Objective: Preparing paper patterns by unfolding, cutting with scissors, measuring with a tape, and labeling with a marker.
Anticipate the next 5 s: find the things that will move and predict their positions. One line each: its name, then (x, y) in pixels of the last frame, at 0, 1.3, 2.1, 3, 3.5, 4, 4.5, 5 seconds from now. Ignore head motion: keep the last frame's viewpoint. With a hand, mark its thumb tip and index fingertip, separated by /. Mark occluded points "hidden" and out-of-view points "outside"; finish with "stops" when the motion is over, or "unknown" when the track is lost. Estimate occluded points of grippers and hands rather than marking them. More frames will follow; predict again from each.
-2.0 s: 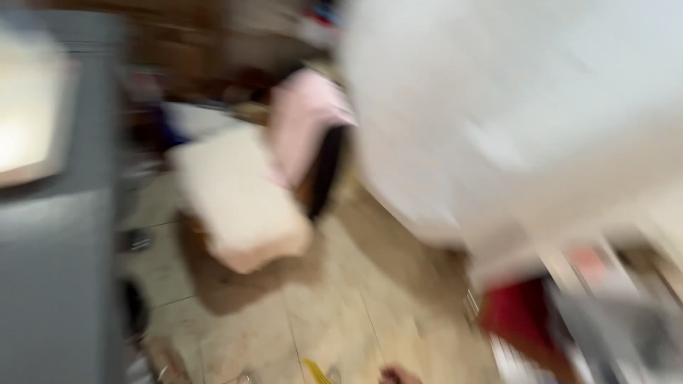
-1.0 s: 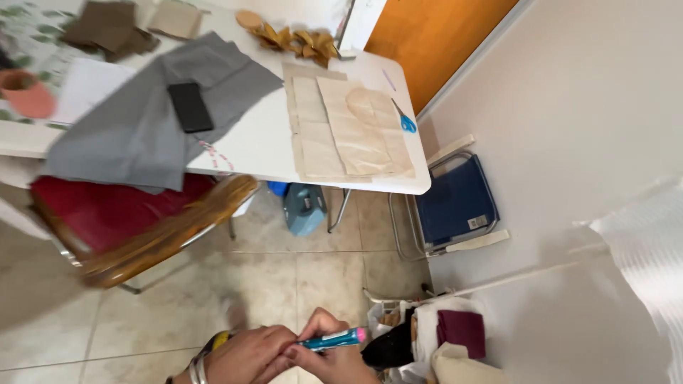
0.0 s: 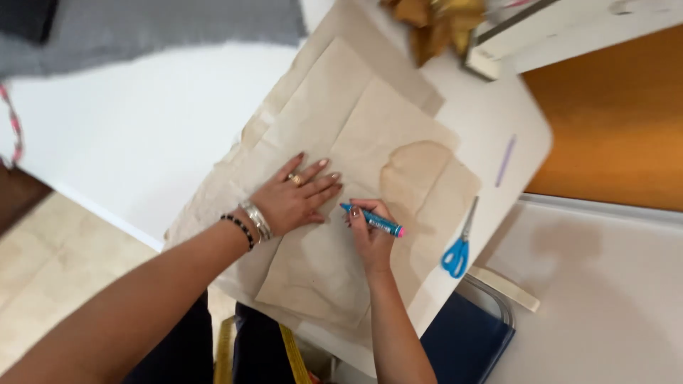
blue marker with pink end: (374, 220) (368, 211) (374, 212) (385, 203) (392, 204) (367, 229) stops
right hand: (354, 207)/(352, 204) (347, 198)/(350, 196) (355, 197)/(357, 197) (364, 190)/(366, 189) (375, 188)/(377, 189) (338, 222)/(345, 215) (336, 217)/(341, 217) (344, 213)/(348, 212)

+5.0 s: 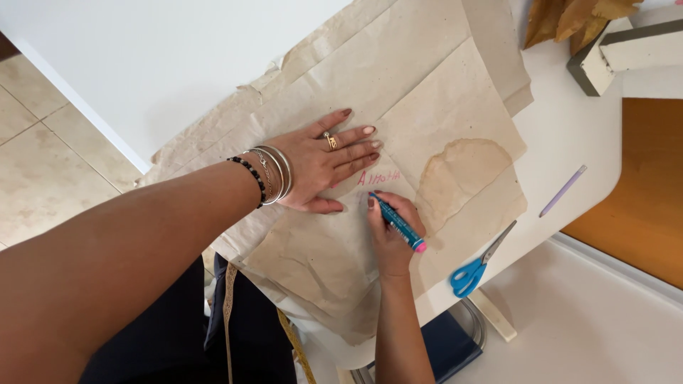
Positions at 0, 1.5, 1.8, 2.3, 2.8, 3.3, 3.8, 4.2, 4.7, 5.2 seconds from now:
blue marker with pink end: (397, 222) (399, 329) (360, 361) outside outside (439, 289) (368, 362) (303, 273) outside outside
pink marker cap: hidden hidden (308, 329) (288, 372) outside (366, 275) (305, 359) (224, 240) (170, 54) outside
large creased paper sheet: (326, 91) (326, 91) (326, 91) (326, 91) (326, 91) (326, 91) (326, 91) (326, 91) (326, 91) (337, 108)
left hand: (341, 208)/(376, 156) (336, 194)/(353, 185) (324, 353)/(339, 327) outside/(320, 368) outside (382, 289)/(377, 273) outside/(328, 363) (235, 280)/(248, 257) outside (286, 122)/(311, 59)
right hand: (374, 199)/(379, 200) (401, 337)/(399, 313) (364, 358)/(358, 346) outside/(332, 382) outside (434, 277)/(423, 255) (342, 351)/(345, 326) (271, 277)/(280, 246) (386, 203)/(432, 206) (384, 232)/(406, 243)

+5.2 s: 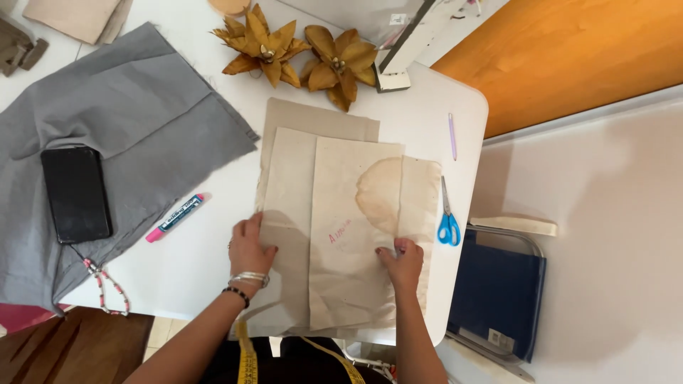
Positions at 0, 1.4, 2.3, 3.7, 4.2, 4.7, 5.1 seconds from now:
stained paper pattern piece: (363, 233) (452, 275) (387, 255) hidden hidden (398, 224) (398, 224)
large creased paper sheet: (286, 224) (323, 221) (288, 217) (298, 202) stops
yellow measuring tape: (246, 357) (246, 357) (246, 357) hidden hidden outside (258, 378)
left hand: (272, 249)/(258, 214) (249, 199)/(244, 195) (220, 202)/(211, 197) outside unknown
right hand: (377, 251)/(397, 245) (503, 287)/(529, 269) (424, 270)/(437, 255) unknown

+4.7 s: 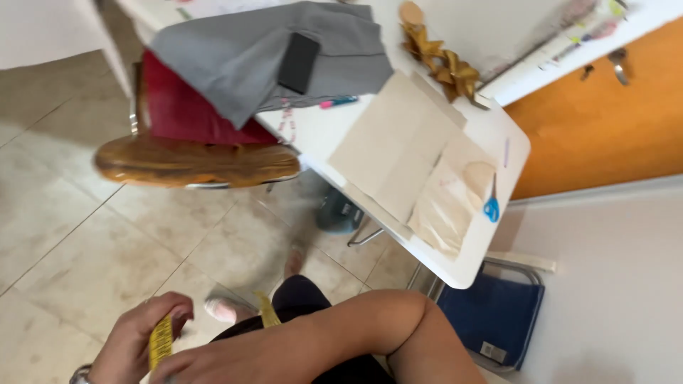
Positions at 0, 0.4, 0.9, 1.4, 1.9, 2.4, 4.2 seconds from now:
large creased paper sheet: (393, 149) (393, 149) (393, 149) (393, 149) (393, 149) (393, 149) (380, 124)
yellow measuring tape: (161, 341) (362, 220) (433, 234) (414, 230) (396, 215) (418, 191) (478, 203)
left hand: (181, 315)/(189, 324) (271, 265)/(282, 257) (376, 203)/(375, 203) (342, 151)/(338, 151) (339, 154)/(334, 152) (394, 149)/(394, 138) (301, 87)/(306, 72)

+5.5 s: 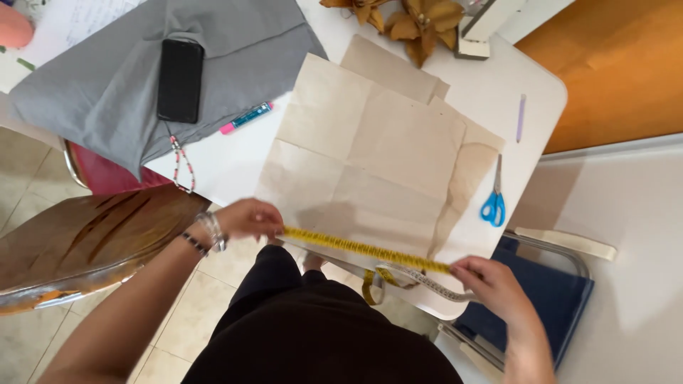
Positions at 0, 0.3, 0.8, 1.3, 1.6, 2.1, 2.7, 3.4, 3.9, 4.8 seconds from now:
yellow measuring tape: (368, 252) (356, 208) (352, 204) (352, 203) (353, 204) (358, 204) (379, 268) (372, 187) (368, 191) (385, 172)
left hand: (281, 229)/(282, 230) (278, 181)/(271, 174) (304, 213)/(297, 180) (299, 218)/(293, 181) (299, 217)/(292, 181) (295, 207)/(295, 180) (327, 198)/(319, 200) (389, 141)/(403, 112) (386, 144)/(396, 113) (382, 269)/(407, 257)
right hand: (456, 270)/(453, 272) (432, 235)/(431, 234) (423, 232)/(424, 229) (431, 233)/(434, 230) (431, 233)/(436, 232) (437, 236)/(442, 236) (432, 365)/(428, 362) (344, 277)/(342, 279) (341, 277)/(334, 282) (379, 274)/(381, 267)

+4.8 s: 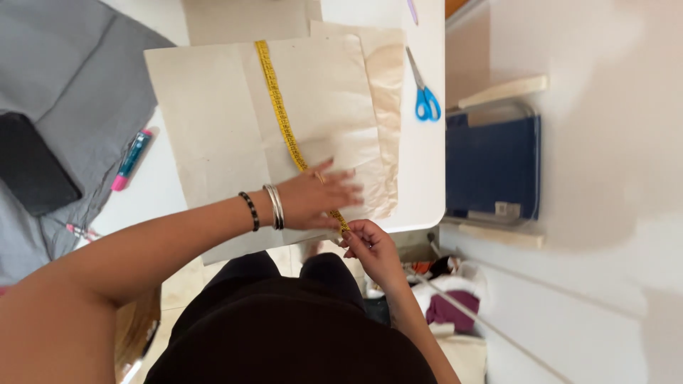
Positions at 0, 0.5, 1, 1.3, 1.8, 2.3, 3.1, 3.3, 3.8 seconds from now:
blue marker with pink end: (133, 156) (133, 156) (133, 156) (133, 156) (134, 148) (349, 206) (249, 109) stops
pink marker cap: (118, 182) (118, 182) (118, 182) (118, 182) hidden hidden (232, 169) stops
yellow measuring tape: (290, 144) (545, 288) outside outside (200, 267) stops
right hand: (344, 236)/(343, 228) (651, 310)/(632, 301) outside (421, 311)/(406, 311) (288, 219)/(280, 216) (338, 181)/(345, 187) (231, 121)/(231, 118) stops

